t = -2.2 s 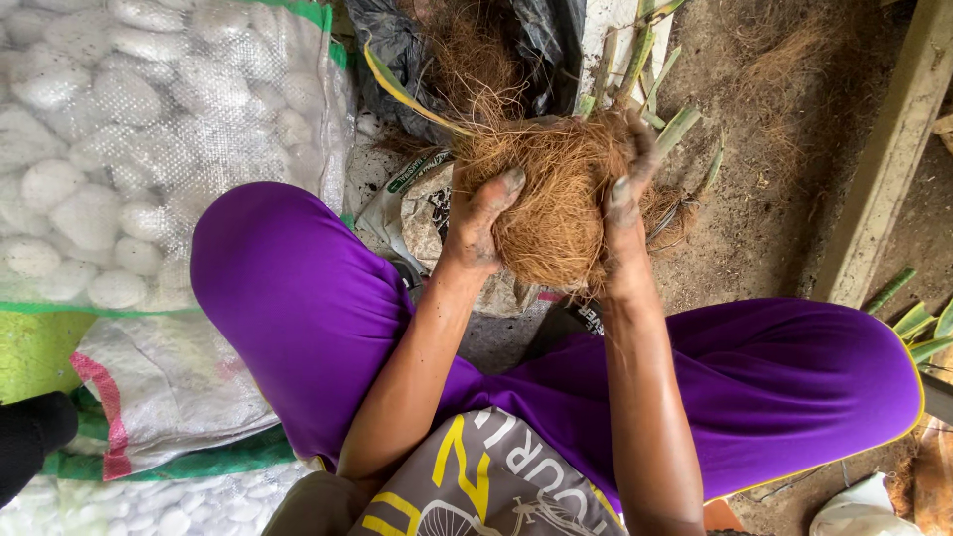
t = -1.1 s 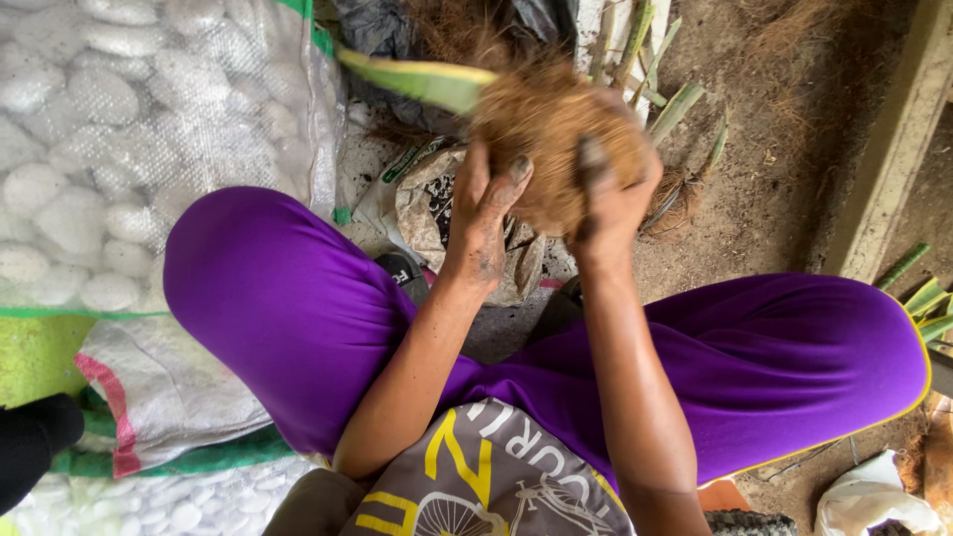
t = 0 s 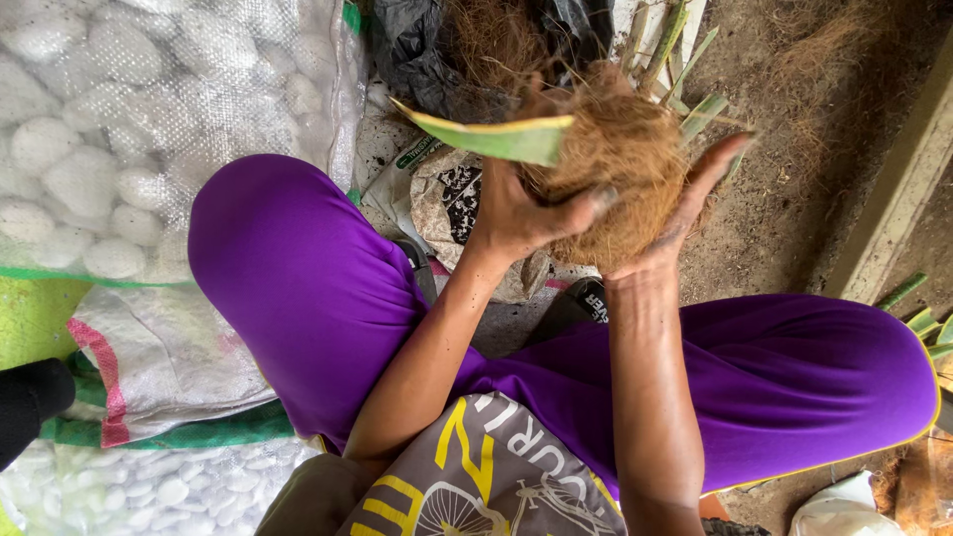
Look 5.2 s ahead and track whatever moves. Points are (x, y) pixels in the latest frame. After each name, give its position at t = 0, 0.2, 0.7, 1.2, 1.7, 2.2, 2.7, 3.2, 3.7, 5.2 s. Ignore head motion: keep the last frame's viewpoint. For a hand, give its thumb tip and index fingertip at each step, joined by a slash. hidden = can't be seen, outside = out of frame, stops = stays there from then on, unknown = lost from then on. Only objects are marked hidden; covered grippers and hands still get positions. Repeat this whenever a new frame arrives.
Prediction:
coconut fiber ball with snake plant leaf: (610, 167) (625, 180) (614, 164) (562, 158) (561, 168) (566, 154) (615, 145) (630, 149) (581, 209) (544, 168)
left hand: (601, 208)/(578, 121) (614, 229)/(627, 124) (568, 186)/(566, 140) (492, 159)/(521, 123) (463, 147)/(523, 125) (526, 179)/(525, 143) (546, 185)/(518, 83) (559, 223)/(539, 96) (575, 252)/(593, 133) (478, 128)/(527, 115)
right hand: (722, 154)/(639, 102) (694, 136)/(638, 110) (676, 181)/(703, 118) (562, 223)/(655, 108) (548, 306)/(723, 190) (540, 221)/(591, 131) (663, 172)/(646, 122) (682, 193)/(658, 116) (621, 181)/(607, 141) (483, 228)/(549, 135)

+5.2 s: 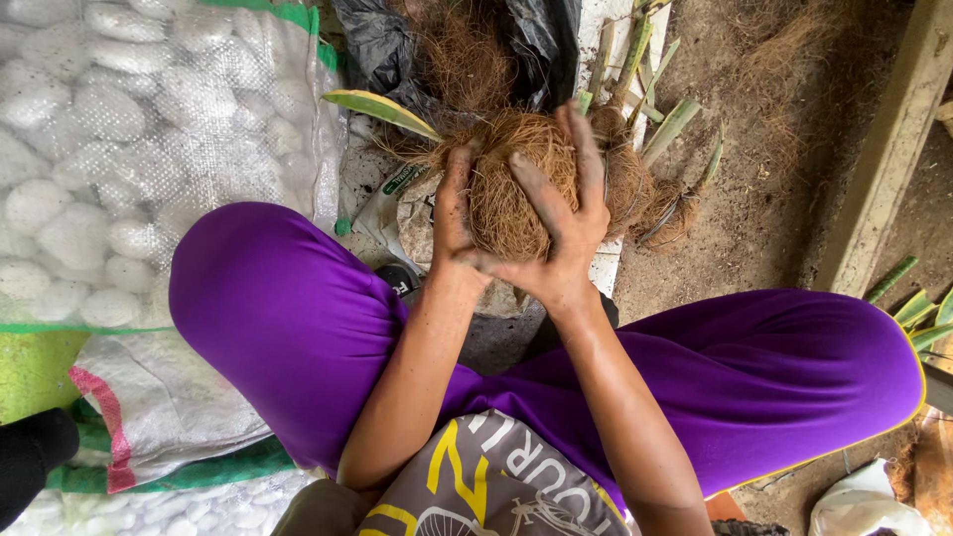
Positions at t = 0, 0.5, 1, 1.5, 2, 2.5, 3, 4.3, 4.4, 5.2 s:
coconut fiber ball with snake plant leaf: (524, 185) (571, 154) (561, 192) (535, 190) (545, 179) (543, 200) (515, 204) (507, 216) (504, 215) (524, 199)
left hand: (458, 151)/(505, 135) (470, 150)/(477, 121) (532, 170)/(521, 91) (469, 172)/(487, 163) (502, 166)/(507, 136) (522, 190)/(523, 174) (457, 163)/(495, 153) (458, 163)/(488, 144) (454, 159)/(488, 140) (467, 170)/(494, 150)
right hand: (469, 248)/(524, 155) (603, 168)/(613, 125) (634, 174)/(574, 157) (590, 243)/(613, 139) (543, 198)/(561, 149) (600, 190)/(598, 123) (510, 282)/(519, 178) (498, 315)/(529, 184) (488, 308)/(520, 185) (546, 222)/(586, 125)

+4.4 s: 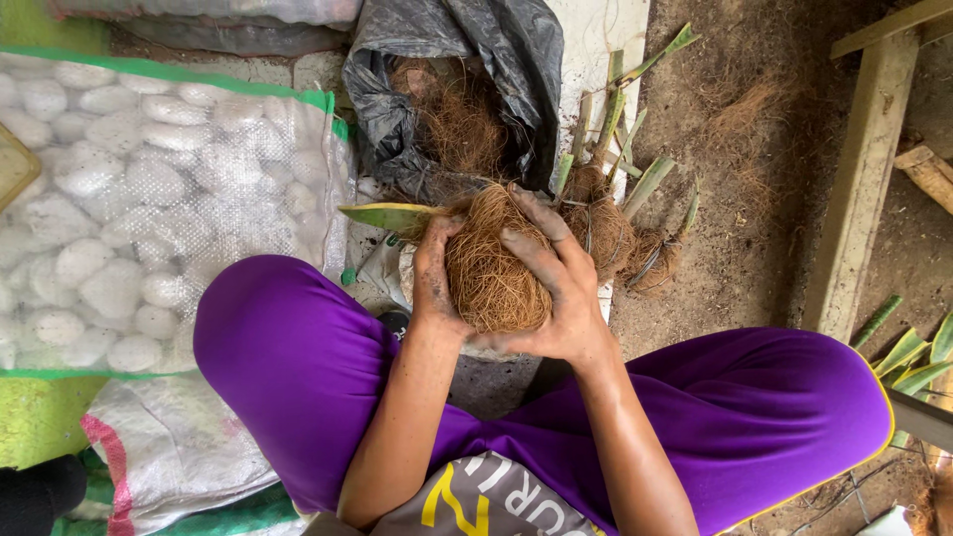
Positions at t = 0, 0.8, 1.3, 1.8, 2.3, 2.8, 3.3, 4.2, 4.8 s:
coconut fiber ball with snake plant leaf: (497, 262) (515, 248) (516, 250) (506, 244) (570, 217) (541, 252) (509, 240) (547, 248) (512, 229)
left hand: (450, 214)/(482, 196) (463, 223)/(488, 204) (445, 219)/(477, 194) (444, 226)/(464, 200) (406, 200)/(464, 150) (524, 256)/(508, 164) (470, 234)/(493, 221) (512, 243)/(525, 183) (461, 225)/(474, 213)
right hand: (484, 349)/(510, 235) (534, 267)/(567, 182) (528, 332)/(575, 198) (477, 314)/(522, 196) (621, 224)/(610, 188) (571, 236)/(575, 218) (490, 344)/(528, 221) (583, 235)/(559, 208) (498, 291)/(526, 202)

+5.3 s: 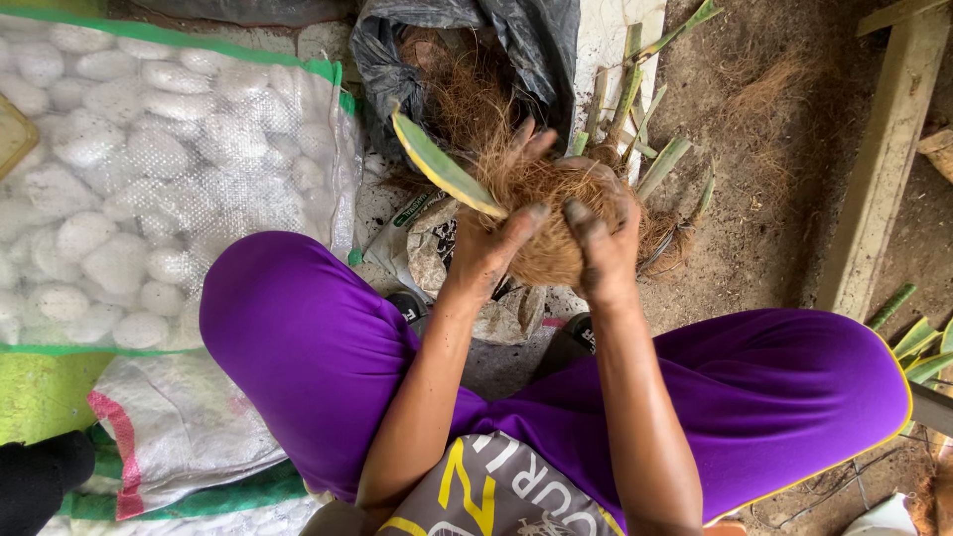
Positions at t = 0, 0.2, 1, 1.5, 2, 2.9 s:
coconut fiber ball with snake plant leaf: (548, 217) (550, 233) (540, 231) (515, 228) (534, 228) (529, 220)
left hand: (531, 219)/(516, 159) (535, 234)/(547, 181) (492, 261)/(506, 211) (449, 205)/(491, 187) (501, 219)/(514, 183) (485, 217)/(512, 178)
right hand: (578, 213)/(569, 176) (591, 211)/(586, 173) (561, 224)/(557, 185) (514, 296)/(558, 209) (561, 231)/(550, 193) (541, 224)/(555, 169)

